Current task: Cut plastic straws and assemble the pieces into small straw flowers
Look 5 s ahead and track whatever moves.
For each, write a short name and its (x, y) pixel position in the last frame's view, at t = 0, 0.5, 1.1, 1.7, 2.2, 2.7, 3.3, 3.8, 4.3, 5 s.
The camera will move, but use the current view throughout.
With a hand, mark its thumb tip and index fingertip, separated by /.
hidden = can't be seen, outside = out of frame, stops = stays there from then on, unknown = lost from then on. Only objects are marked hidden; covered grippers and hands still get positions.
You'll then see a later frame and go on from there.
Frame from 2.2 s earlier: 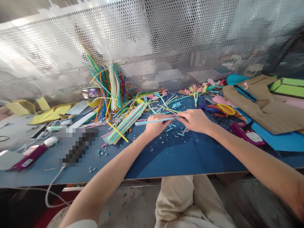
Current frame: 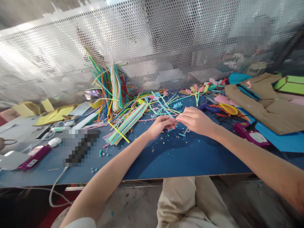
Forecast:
light blue straw: (162, 106) (153, 105) (167, 145) (164, 115) (158, 104) (168, 124) (158, 126) (167, 113) (161, 129) (166, 111)
left hand: (176, 120)/(176, 125) (176, 123)/(174, 126) (174, 123)/(175, 123) (176, 120)/(175, 122) (175, 119)/(175, 124) (173, 121)/(174, 119) (175, 120)/(174, 117) (176, 122)/(175, 127) stops

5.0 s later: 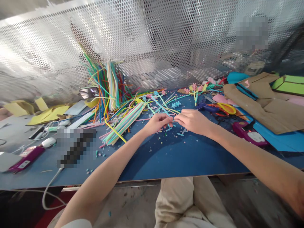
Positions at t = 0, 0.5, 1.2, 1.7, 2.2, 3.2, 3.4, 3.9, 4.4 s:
light blue straw: (164, 111) (163, 107) (166, 134) (167, 121) (166, 108) (191, 122) (185, 115) (155, 109) (164, 106)
left hand: (173, 119)/(172, 126) (174, 122)/(172, 127) (173, 125)/(172, 125) (172, 122)/(172, 121) (174, 119)/(173, 124) (174, 125)/(173, 127) (173, 126)/(173, 126) (173, 119)/(172, 124) (175, 122)/(173, 127)

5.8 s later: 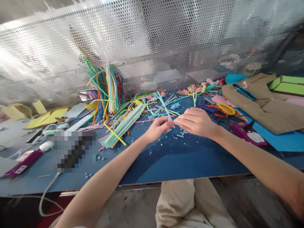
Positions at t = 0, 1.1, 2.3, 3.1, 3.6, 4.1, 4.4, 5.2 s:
light blue straw: (165, 107) (173, 143) (153, 113) (169, 109) (189, 126) (180, 133) (165, 107) (165, 107)

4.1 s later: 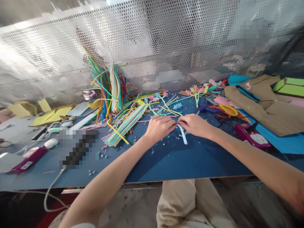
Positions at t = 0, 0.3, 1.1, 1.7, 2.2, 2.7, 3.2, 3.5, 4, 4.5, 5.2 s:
light blue straw: (182, 133) (168, 107) (168, 107) (161, 92) (151, 99) (125, 100) (127, 56) (164, 100) (178, 104) (178, 113) (184, 100)
left hand: (176, 125)/(175, 125) (176, 122)/(174, 126) (177, 121)/(174, 127) (166, 111)/(164, 115) (153, 101)/(154, 104) (140, 90)/(143, 96) (152, 93)/(149, 93) (165, 112)/(168, 111) (173, 122)/(174, 120) (174, 122)/(175, 121) (176, 126)/(176, 124)
right hand: (179, 123)/(178, 126) (179, 122)/(178, 123) (182, 122)/(177, 122) (182, 116)/(177, 112) (180, 120)/(176, 121) (175, 126)/(174, 126) (185, 116)/(186, 117) (186, 120)/(187, 112) (186, 121)/(188, 115) (183, 121)/(184, 116) (180, 120)/(180, 122)

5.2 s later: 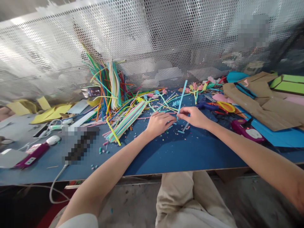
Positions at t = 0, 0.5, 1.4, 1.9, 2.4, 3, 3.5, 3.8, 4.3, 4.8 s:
light blue straw: (182, 97) (182, 97) (175, 97) (173, 96) (168, 99) (169, 86) (177, 93) (174, 93) (173, 107) (173, 107)
red and yellow scissors: (223, 108) (223, 108) (225, 109) (226, 85) (213, 97) (186, 120) (186, 123) (185, 123) (192, 101) (217, 99)
left hand: (175, 122)/(175, 121) (173, 118)/(173, 117) (171, 116)/(172, 116) (169, 115)/(169, 115) (164, 110)/(163, 110) (161, 112)/(161, 112) (165, 115)/(162, 116) (165, 115)/(162, 116) (166, 115)/(171, 112) (170, 118)/(172, 116)
right hand: (178, 116)/(178, 119) (195, 101)/(193, 96) (218, 106)/(226, 105) (225, 87)/(235, 89) unknown

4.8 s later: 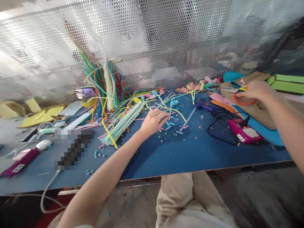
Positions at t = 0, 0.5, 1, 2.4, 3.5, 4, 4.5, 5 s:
red and yellow scissors: (215, 100) (245, 97) stops

